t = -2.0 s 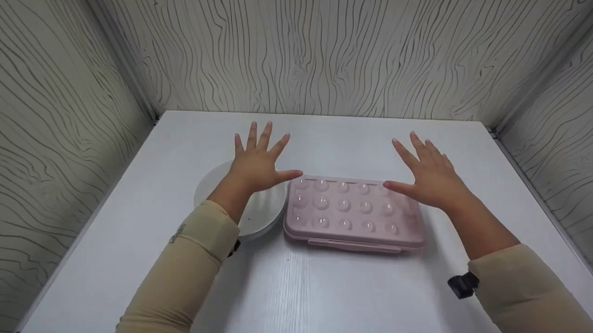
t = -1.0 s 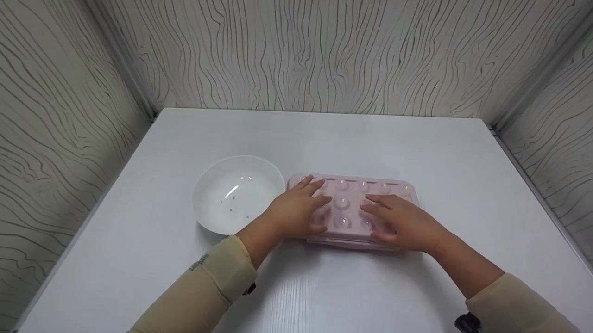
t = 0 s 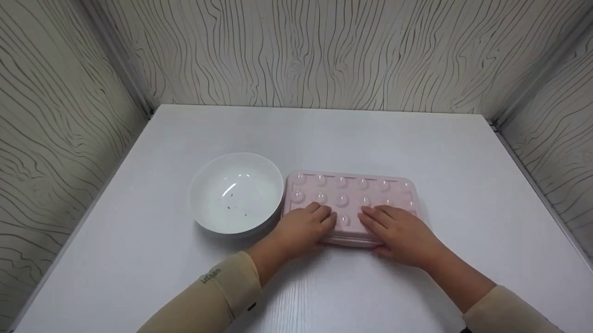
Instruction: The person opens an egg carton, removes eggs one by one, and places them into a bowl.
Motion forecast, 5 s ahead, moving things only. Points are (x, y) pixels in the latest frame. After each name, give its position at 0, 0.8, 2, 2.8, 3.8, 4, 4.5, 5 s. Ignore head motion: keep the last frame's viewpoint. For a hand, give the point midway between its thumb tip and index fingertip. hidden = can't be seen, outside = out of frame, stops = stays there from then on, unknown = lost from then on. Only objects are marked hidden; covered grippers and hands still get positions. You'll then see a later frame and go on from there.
right hand: (373, 242) (371, 235) (371, 237) (370, 237) (371, 237) (371, 238) (373, 239) (382, 227)

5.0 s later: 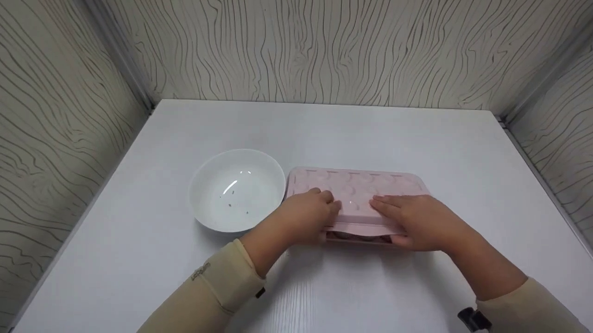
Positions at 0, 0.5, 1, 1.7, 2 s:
pink plastic egg carton: (358, 203) (357, 201) (358, 197) (358, 191) (358, 187)
left hand: (338, 229) (319, 208) (309, 182) (303, 158) (301, 147)
right hand: (387, 226) (409, 212) (431, 190) (443, 163) (445, 152)

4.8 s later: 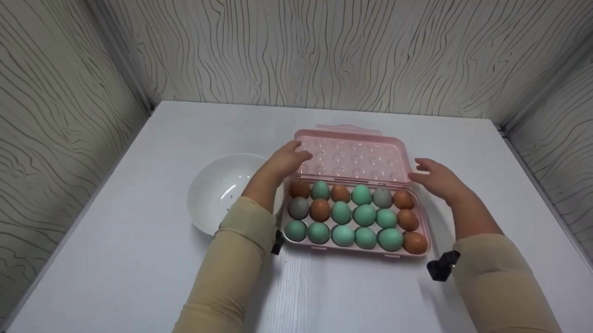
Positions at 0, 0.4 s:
right hand: (417, 173) (421, 161)

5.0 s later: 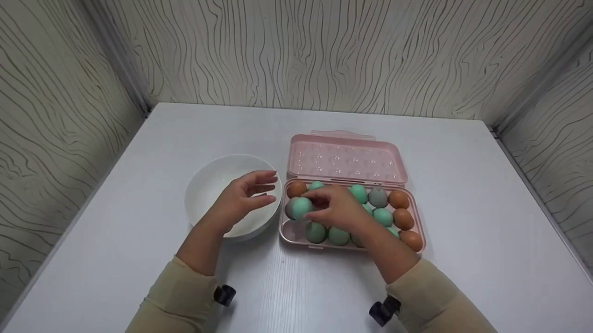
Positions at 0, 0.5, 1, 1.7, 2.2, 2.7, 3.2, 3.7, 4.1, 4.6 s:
mint green egg: (301, 208) (303, 190) (299, 188) (284, 185) (262, 188) (251, 194) (252, 200) (255, 200) (258, 202) (247, 206)
left hand: (284, 194) (296, 195) (309, 195) (295, 193) (275, 194) (264, 202) (264, 209) (268, 210) (267, 211) (266, 201)
right hand: (308, 215) (308, 197) (307, 196) (309, 190) (319, 189) (320, 189) (323, 190) stops

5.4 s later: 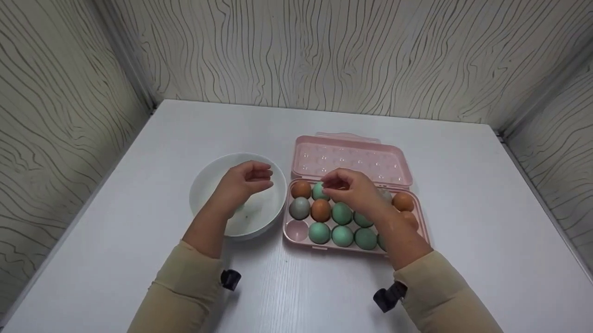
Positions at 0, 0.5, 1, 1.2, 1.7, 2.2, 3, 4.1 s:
pale grey egg: (299, 208) (299, 208) (299, 208) (299, 208) (299, 209) (299, 208) (309, 187) (298, 177)
left hand: (280, 184) (288, 181) (289, 185) (290, 185) (288, 187) (289, 188) (297, 192) (310, 186)
right hand: (329, 195) (316, 198) (307, 206) (306, 208) (306, 216) (306, 214) (314, 195) (304, 186)

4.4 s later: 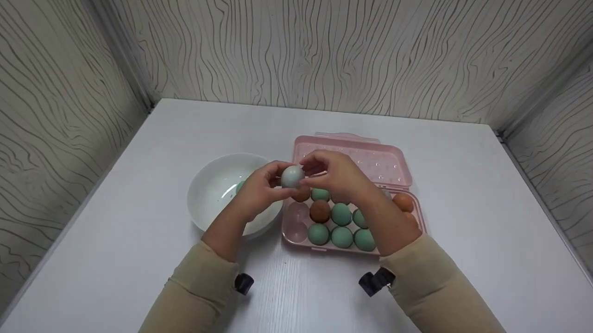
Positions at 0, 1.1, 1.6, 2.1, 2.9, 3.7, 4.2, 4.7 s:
pale grey egg: (292, 178) (268, 193) (270, 198) (266, 205) (244, 217) (244, 217) (244, 217) hidden
left hand: (305, 186) (281, 205) (282, 208) (280, 212) (270, 200) (278, 189) (285, 181) (292, 180)
right hand: (306, 183) (317, 184) (318, 186) (319, 189) (321, 189) (324, 189) (331, 184) (321, 185)

